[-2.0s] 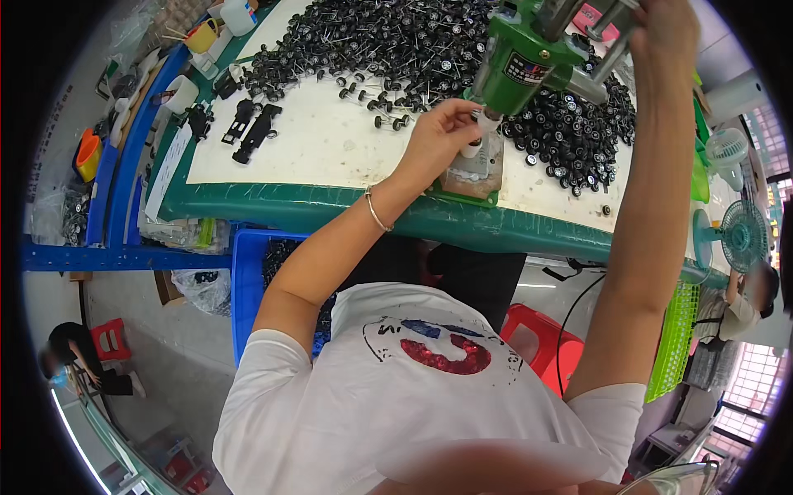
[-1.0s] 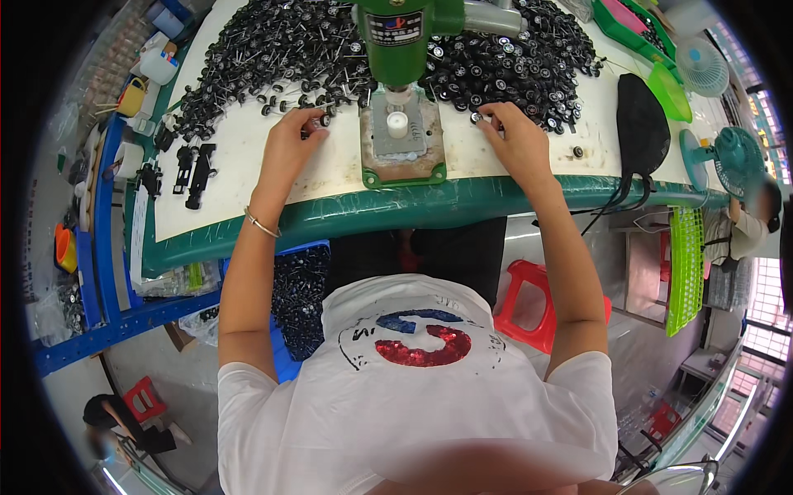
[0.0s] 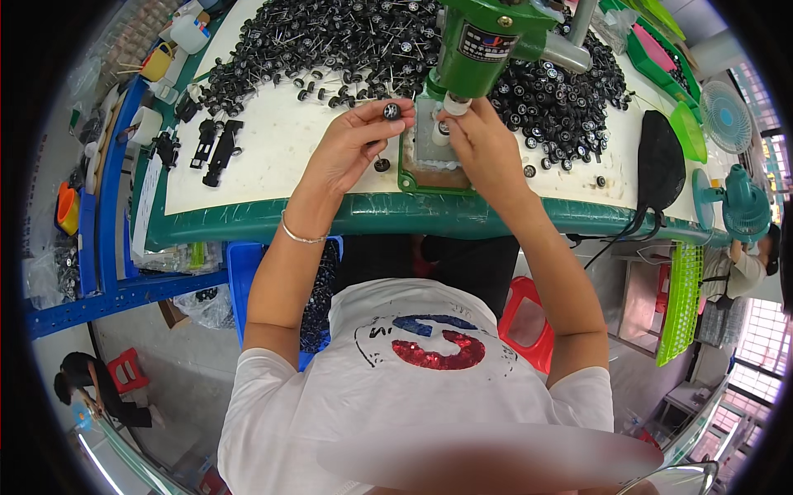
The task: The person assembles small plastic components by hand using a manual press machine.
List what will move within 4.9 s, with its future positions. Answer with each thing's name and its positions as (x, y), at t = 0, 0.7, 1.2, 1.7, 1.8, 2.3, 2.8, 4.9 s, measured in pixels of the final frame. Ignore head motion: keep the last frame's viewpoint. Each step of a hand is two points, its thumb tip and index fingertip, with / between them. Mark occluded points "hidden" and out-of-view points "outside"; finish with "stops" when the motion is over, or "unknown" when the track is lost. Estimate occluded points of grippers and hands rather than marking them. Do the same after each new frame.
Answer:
metal press lever: (584, 19) (584, 19) (584, 19) (584, 19) (584, 19) (584, 19) (584, 19) (652, 88)
black wheel with axle: (392, 111) (406, 109) (377, 113) (360, 116) (352, 122) (294, 177) (334, 135) (450, 116)
left hand: (397, 121)/(406, 104) (413, 120)/(412, 128) (387, 123)/(395, 119) (370, 127)/(378, 121) (362, 129)/(371, 124) (305, 181)/(313, 173) (346, 144)/(350, 133) (452, 119)/(450, 103)
right hand: (450, 122)/(448, 115) (490, 196)/(489, 193) (514, 178)/(504, 177) (428, 265)/(428, 262) (422, 251)/(422, 247) (410, 230)/(409, 219) (416, 230)/(412, 218) unknown

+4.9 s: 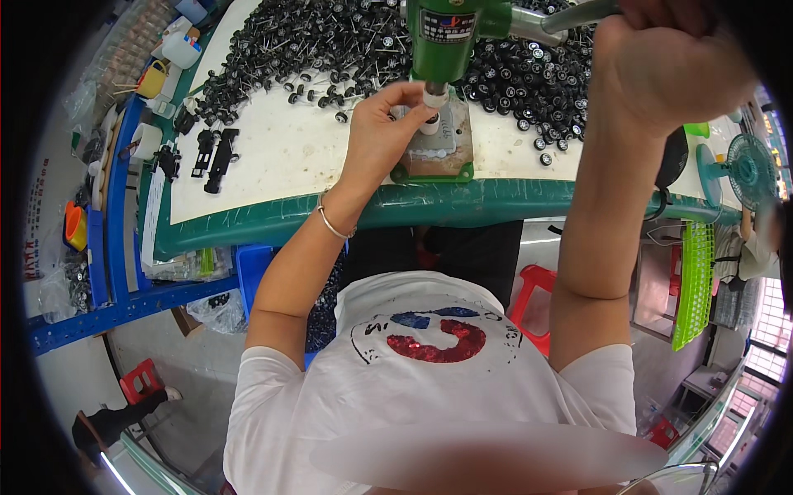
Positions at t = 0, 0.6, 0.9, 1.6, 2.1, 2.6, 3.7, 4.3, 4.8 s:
metal press lever: (582, 15) hidden hidden outside outside outside outside outside outside
black wheel with axle: (432, 105) (409, 85) (329, 120) hidden hidden hidden hidden hidden hidden
small black wheel: (430, 119) (423, 114) (335, 139) hidden hidden hidden hidden hidden hidden
black wheel with axle: hidden hidden hidden (355, 113) (384, 105) (402, 117) (417, 131) (432, 100) (433, 104)
small black wheel: hidden hidden hidden (447, 112) (426, 118) stops
left hand: (434, 107)/(432, 93) (410, 98)/(410, 77) (327, 100)/(331, 91) (352, 118)/(344, 114) (376, 94)/(378, 99) (383, 113)/(394, 105) (414, 149)/(413, 141) (432, 108)/(432, 98) (434, 107)/(435, 99)

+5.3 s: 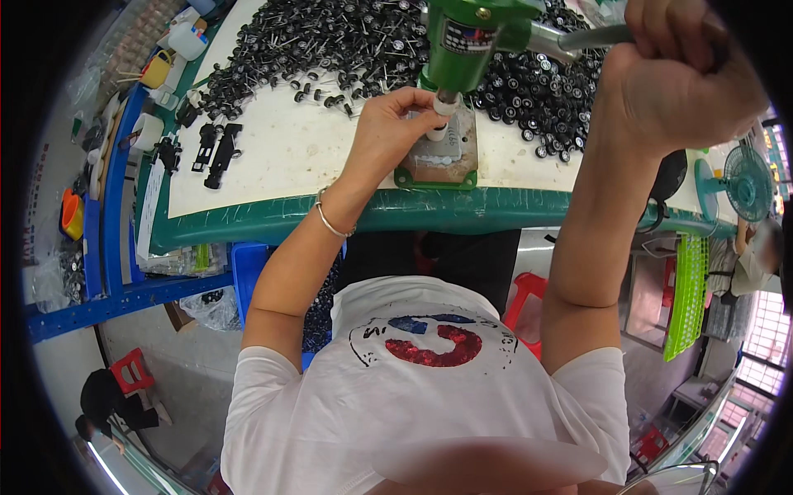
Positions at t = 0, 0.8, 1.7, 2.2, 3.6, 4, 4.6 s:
metal press lever: (597, 37) outside (567, 16) (567, 16) hidden hidden outside
black wheel with axle: (442, 115) (367, 112) hidden hidden hidden hidden hidden
small black wheel: (437, 127) (379, 112) hidden hidden hidden hidden hidden
black wheel with axle: hidden hidden (379, 112) (428, 108) (446, 110) (445, 115) (438, 97)
small black wheel: hidden hidden (519, 122) (439, 122) (440, 126) (440, 126) (440, 119)
left hand: (443, 119)/(442, 105) (373, 116)/(377, 106) (381, 120)/(376, 114) (424, 122)/(421, 116) (447, 114)/(448, 105) (446, 114)/(447, 107) (439, 109)/(436, 104)

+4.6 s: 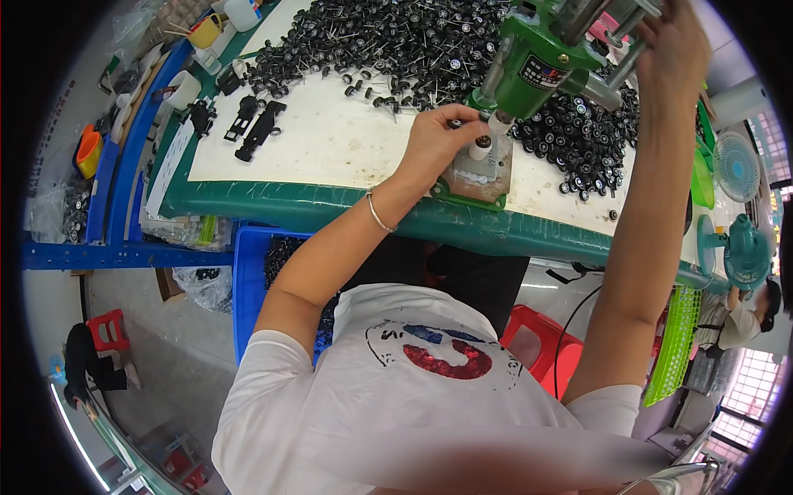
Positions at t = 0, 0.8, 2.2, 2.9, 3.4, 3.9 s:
metal press lever: (628, 59) hidden (617, 60) (617, 60) (619, 67) (635, 86)
black wheel with axle: hidden (369, 109) (394, 125) (446, 125) (452, 121) (454, 125)
black wheel with axle: hidden hidden (437, 131) (488, 127) (491, 132) (491, 136)
small black wheel: hidden (562, 185) (480, 144) stops
left hand: (482, 131)/(480, 127) (392, 108)/(392, 100) (438, 138)/(437, 129) (487, 140)/(486, 134) stops

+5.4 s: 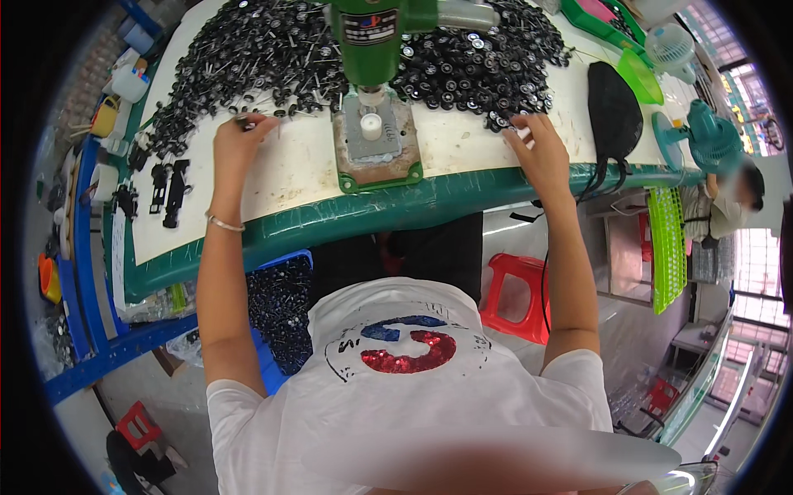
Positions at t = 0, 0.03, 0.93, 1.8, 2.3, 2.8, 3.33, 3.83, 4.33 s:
black wheel with axle: (243, 123) (248, 124) (270, 127) (324, 109) (326, 106) (326, 109) (306, 110) (222, 127) (242, 126)
black wheel with axle: hidden hidden (328, 105) (378, 105) (381, 106) (380, 110) (354, 94) hidden hidden
black wheel with axle: hidden hidden (297, 126) (345, 111) (347, 109) (348, 112) (330, 108) (236, 131) (256, 129)
small black wheel: (511, 127) (510, 128) (379, 118) (378, 124) (378, 124) (378, 124) (377, 116) hidden hidden
left hand: (272, 120)/(264, 121) (274, 121)/(265, 125) (327, 117)/(322, 112) (380, 112)/(377, 106) (382, 111)/(381, 105) (381, 115)/(379, 108) (362, 105)/(359, 90) (258, 124)/(256, 125) (285, 120)/(283, 120)
right hand: (506, 136)/(511, 127) (507, 138)/(513, 129) (381, 112)/(384, 108) outside unknown

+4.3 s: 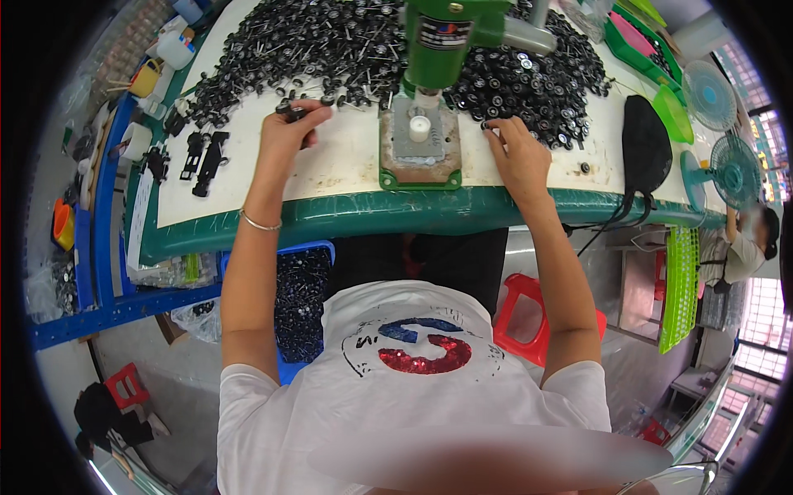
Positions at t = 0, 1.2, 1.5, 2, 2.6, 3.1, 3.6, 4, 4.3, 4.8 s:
metal press lever: (540, 11) (540, 11) outside outside (533, 8) outside (534, 1) stops
black wheel with axle: (283, 110) (373, 101) (374, 95) (378, 99) (382, 108) (297, 109) (308, 108) (316, 107) (323, 106) (351, 103)
black wheel with axle: (296, 115) (388, 109) (390, 105) (391, 108) (394, 115) hidden hidden hidden (329, 117) (361, 117)
small black wheel: (487, 126) (418, 126) (418, 126) (418, 126) (418, 126) (322, 136) hidden hidden hidden hidden
black wheel with axle: (326, 103) (425, 107) (425, 107) (426, 110) (427, 113) (329, 118) hidden hidden hidden hidden
black wheel with axle: hidden hidden hidden hidden hidden hidden hidden (353, 116) (356, 116) (405, 105)
small black wheel: hidden hidden hidden hidden hidden hidden hidden (509, 131) (441, 118) (417, 121)
left hand: (327, 111)/(324, 111) (425, 117)/(420, 111) (424, 113)/(420, 108) (423, 116)/(421, 110) (427, 117)/(425, 101) (331, 91)/(334, 100) (339, 115)/(337, 111) (341, 122)/(329, 125) (354, 126)/(348, 126) (399, 119)/(396, 112)
right hand: (486, 134)/(491, 126) (536, 49)/(527, 40) unknown

